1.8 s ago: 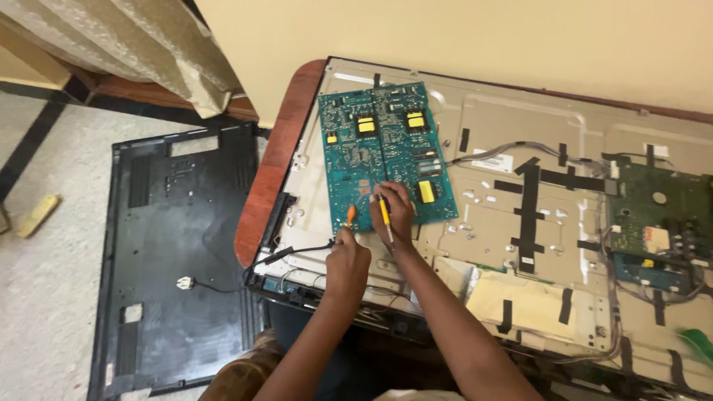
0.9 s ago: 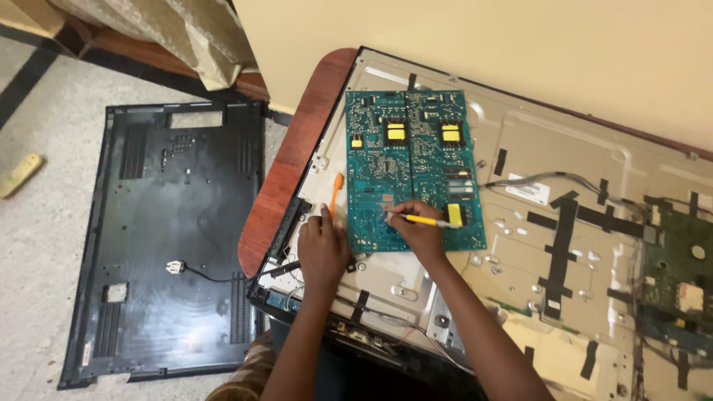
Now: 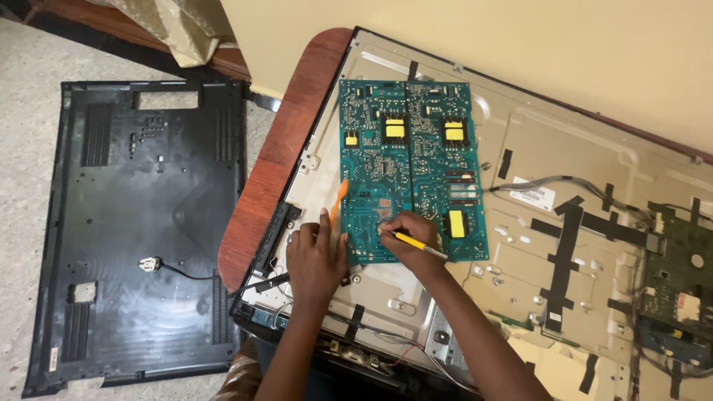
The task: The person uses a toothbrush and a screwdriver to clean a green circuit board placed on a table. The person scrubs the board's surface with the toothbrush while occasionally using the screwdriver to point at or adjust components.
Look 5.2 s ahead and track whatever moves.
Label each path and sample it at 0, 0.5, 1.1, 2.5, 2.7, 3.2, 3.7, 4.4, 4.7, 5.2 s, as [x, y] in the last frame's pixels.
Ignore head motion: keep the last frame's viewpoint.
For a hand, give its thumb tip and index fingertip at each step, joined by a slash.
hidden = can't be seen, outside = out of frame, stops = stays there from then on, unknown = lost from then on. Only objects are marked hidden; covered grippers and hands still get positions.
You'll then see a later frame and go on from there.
orange toothbrush: [335, 206] [339, 209] [340, 210] [351, 222] [360, 239] [373, 232] [372, 227] [360, 265] stops
yellow screwdriver: [412, 242] [408, 246] [410, 245] [442, 239] [445, 252] [432, 256] [408, 273] [406, 266] stops
left hand: [342, 236]/[324, 213] [342, 237]/[327, 213] [342, 237]/[328, 216] [336, 259]/[339, 228] [343, 277]/[341, 243] [367, 257]/[362, 245] [384, 249]/[377, 248] [362, 292]/[356, 282] [361, 293]/[346, 270] [362, 297]/[348, 272]
right hand: [383, 234]/[387, 231] [383, 228]/[389, 227] [384, 231]/[389, 229] [410, 222]/[414, 220] [420, 239]/[424, 233] [410, 248]/[414, 238] [398, 267]/[402, 253] [398, 259]/[404, 257] [398, 262]/[404, 259] [402, 258]/[408, 256]

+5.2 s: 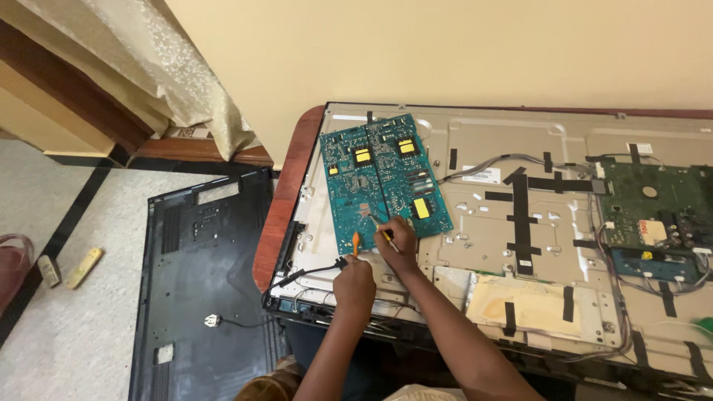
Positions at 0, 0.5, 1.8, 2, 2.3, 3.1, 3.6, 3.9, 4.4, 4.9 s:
orange toothbrush: [355, 248] [356, 249] [355, 248] [355, 249] [354, 248] [355, 244] [362, 218] [368, 220] stops
yellow screwdriver: [387, 236] [386, 238] [394, 238] [394, 238] [392, 237] [382, 235] [393, 235] [397, 235] [403, 229] [401, 227]
left hand: [360, 274]/[347, 258] [360, 274]/[352, 263] [358, 272]/[345, 254] [357, 272]/[345, 254] [357, 272]/[344, 253] [356, 265]/[350, 253] [362, 239]/[356, 227] [371, 240]/[367, 235] [389, 252]/[381, 240] [382, 247]/[377, 241]
right hand: [379, 231]/[382, 228] [379, 233]/[383, 233] [390, 230]/[391, 234] [391, 230]/[392, 235] [387, 226]/[388, 228] [373, 232]/[377, 227] [385, 225]/[385, 222] [389, 224]/[389, 220] [396, 217]/[393, 213] [394, 217]/[392, 214]

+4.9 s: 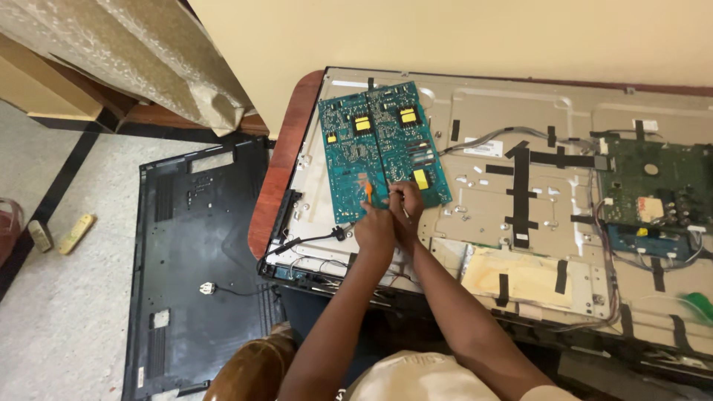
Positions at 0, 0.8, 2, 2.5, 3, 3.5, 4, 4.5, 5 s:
orange toothbrush: [370, 199] [364, 194] [328, 196] [324, 186] [336, 185] [361, 189] [366, 189] [344, 212] [330, 200]
yellow screwdriver: [401, 202] [400, 204] [398, 204] [395, 203] [395, 203] [396, 205] [393, 202] [375, 209] [383, 207]
left hand: [381, 222]/[376, 216] [376, 219]/[361, 206] [320, 208]/[325, 196] [307, 196]/[317, 181] [320, 202]/[323, 191] [372, 209]/[367, 201] [377, 210]/[371, 198] [347, 239]/[332, 218] [336, 228]/[319, 206]
right hand: [394, 191]/[392, 188] [394, 192]/[389, 189] [391, 196]/[388, 194] [388, 194]/[386, 192] [390, 195]/[387, 191] [391, 195]/[388, 191] [387, 192]/[389, 187] [369, 207]/[371, 203] [377, 204]/[378, 203]

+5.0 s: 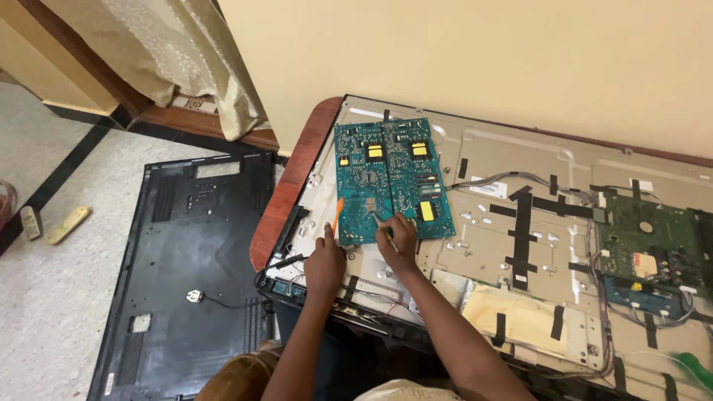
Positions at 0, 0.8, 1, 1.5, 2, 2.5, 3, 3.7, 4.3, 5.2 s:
orange toothbrush: [336, 219] [335, 231] [335, 236] [332, 228] [347, 225] [353, 229] [358, 220] [363, 216] [362, 220] [360, 223]
left hand: [338, 247]/[324, 224] [339, 259]/[327, 235] [340, 256]/[325, 234] [337, 250]/[324, 228] [340, 247]/[339, 224] [347, 254]/[345, 230] [356, 243]/[350, 229] [364, 242]/[364, 242] [361, 242]/[361, 237] [355, 241]/[355, 242]

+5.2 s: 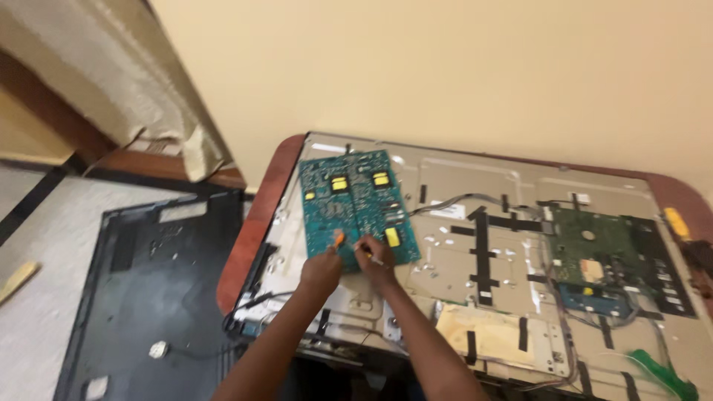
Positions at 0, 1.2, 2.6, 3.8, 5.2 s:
orange toothbrush: [336, 245] [328, 250] [314, 246] stops
left hand: [333, 264]/[332, 265] [324, 281]/[318, 253] [320, 277]/[308, 253] stops

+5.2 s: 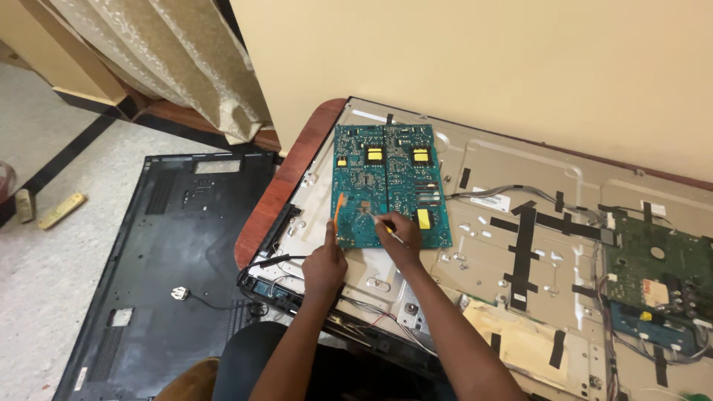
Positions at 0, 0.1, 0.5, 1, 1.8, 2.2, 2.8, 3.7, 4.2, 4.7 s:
orange toothbrush: [336, 215] [335, 214] [335, 215] [348, 228] [350, 225] [357, 225] [361, 230] [360, 227] [360, 227] [303, 235]
left hand: [338, 249]/[329, 220] [338, 248]/[329, 221] [339, 247]/[328, 221] [342, 248]/[339, 238] [335, 250]/[340, 234] [354, 251]/[344, 232] [345, 251]/[346, 238] [344, 250]/[348, 234] [346, 254]/[347, 228] [287, 262]/[291, 238]

